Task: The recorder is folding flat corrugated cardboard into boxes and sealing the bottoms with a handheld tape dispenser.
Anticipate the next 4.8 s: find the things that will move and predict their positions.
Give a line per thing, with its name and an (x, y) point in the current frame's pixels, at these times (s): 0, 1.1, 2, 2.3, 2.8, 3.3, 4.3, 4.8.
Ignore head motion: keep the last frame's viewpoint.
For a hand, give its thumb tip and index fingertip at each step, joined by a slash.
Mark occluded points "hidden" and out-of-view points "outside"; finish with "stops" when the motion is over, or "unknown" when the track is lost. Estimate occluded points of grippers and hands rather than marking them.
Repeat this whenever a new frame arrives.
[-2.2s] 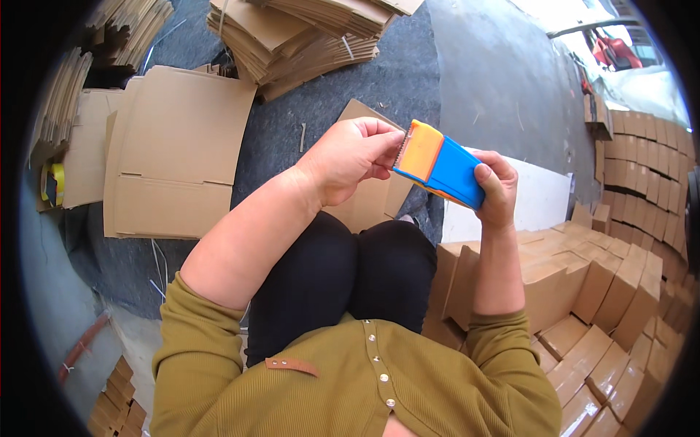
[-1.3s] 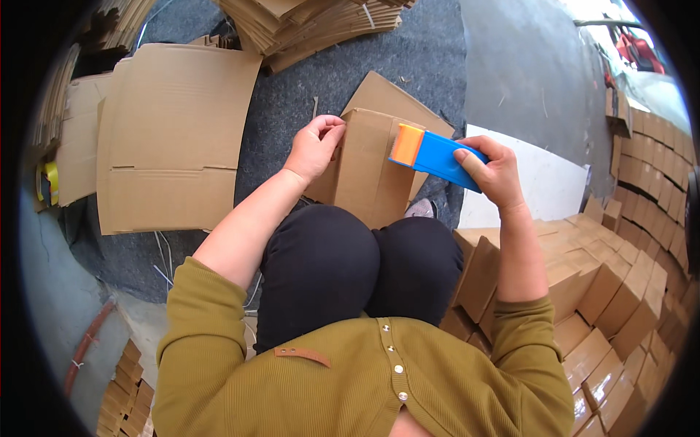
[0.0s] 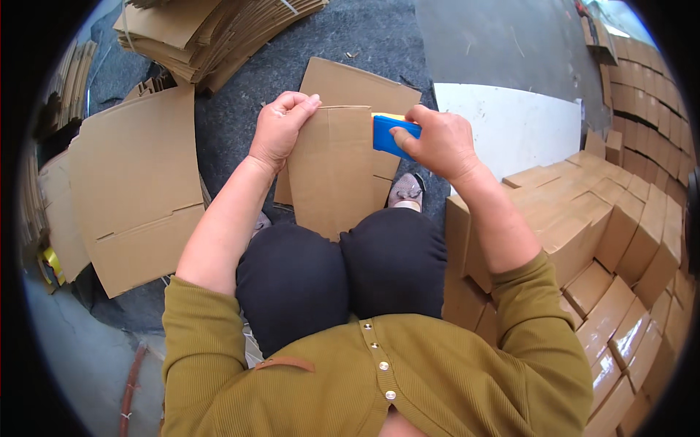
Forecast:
blue and orange tape dispenser: (398, 134) (463, 267) (403, 226) (404, 228) (401, 227) (398, 224) (412, 221) (334, 268)
brown cardboard box: (331, 169) (325, 363) (325, 363) (325, 363) (325, 363) (325, 363) (333, 216) (328, 185)
left hand: (314, 99)/(320, 108) (337, 354)/(375, 314) (279, 213)/(281, 219) (274, 209)/(276, 212) (301, 203)/(292, 199) (360, 251)/(348, 217) (359, 242)/(354, 208) (330, 127)/(321, 96)
right hand: (398, 134)/(412, 126) (551, 284)/(525, 248) (411, 225)/(423, 207) (413, 227)/(424, 210) (410, 225)/(420, 209) (405, 224)/(415, 207) (374, 227)/(377, 199) (340, 272)/(338, 263)

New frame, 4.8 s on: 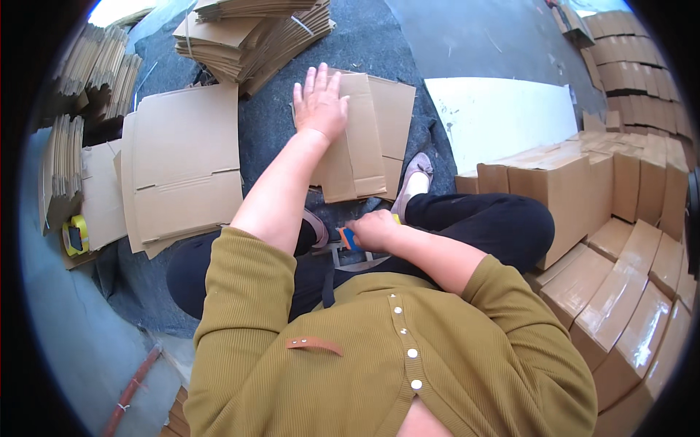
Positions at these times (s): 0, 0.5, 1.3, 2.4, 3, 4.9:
blue and orange tape dispenser: (355, 235) (460, 115) (420, 133) (368, 134) (376, 130) (479, 146)
brown cardboard box: (345, 137) (377, 131) (362, 138) (362, 138) (369, 140) hidden
left hand: (344, 100)/(336, 80) (313, 120)/(305, 137) (367, 123)/(376, 129) (320, 139)/(313, 142) (306, 122)/(326, 124) unknown
right hand: (361, 237)/(360, 232) (461, 112)/(464, 111) (444, 123)/(438, 117) (371, 129)/(391, 123) (374, 122)/(392, 116) (483, 139)/(497, 141)

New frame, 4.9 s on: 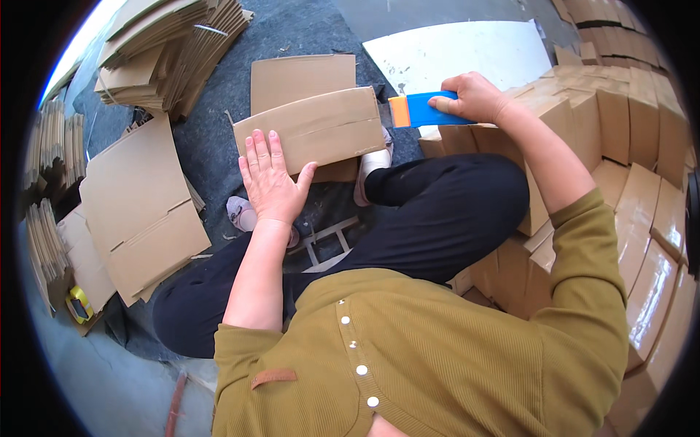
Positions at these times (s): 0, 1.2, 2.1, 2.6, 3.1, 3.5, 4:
blue and orange tape dispenser: (430, 109) (438, 111) (428, 115) (460, 108) (479, 104) (458, 104) (437, 109)
right hand: (433, 100)/(452, 98) (440, 102)/(454, 103) (429, 105)/(450, 107) (462, 96)/(486, 101) (486, 88)/(513, 98) (460, 90)/(482, 92) (436, 100)/(457, 99)

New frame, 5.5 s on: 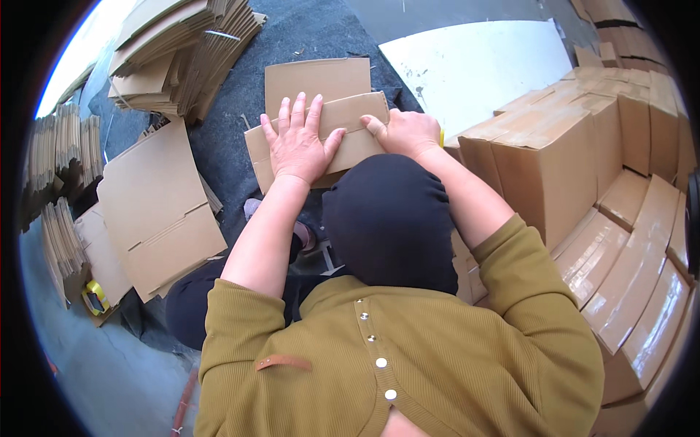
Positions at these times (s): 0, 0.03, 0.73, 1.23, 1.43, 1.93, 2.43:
blue and orange tape dispenser: (435, 134) (434, 133) (438, 105) (442, 68) (585, 271) (555, 241) (576, 147)
brown cardboard box: (319, 139) (317, 140) (318, 142) (309, 44) (658, 153) (645, 237) (645, 237)
left hand: (338, 130)/(317, 97) (332, 129)/(311, 98) (280, 171)/(251, 156) (152, 95)/(173, 75) outside (609, 123)/(596, 111) (446, 14)/(455, 19)
right hand: (366, 121)/(395, 127) (369, 119)/(394, 127) (380, 108)/(393, 121) (436, 80)/(441, 74) (585, 267)/(601, 251) (574, 252)/(575, 244) (610, 169)/(599, 149)

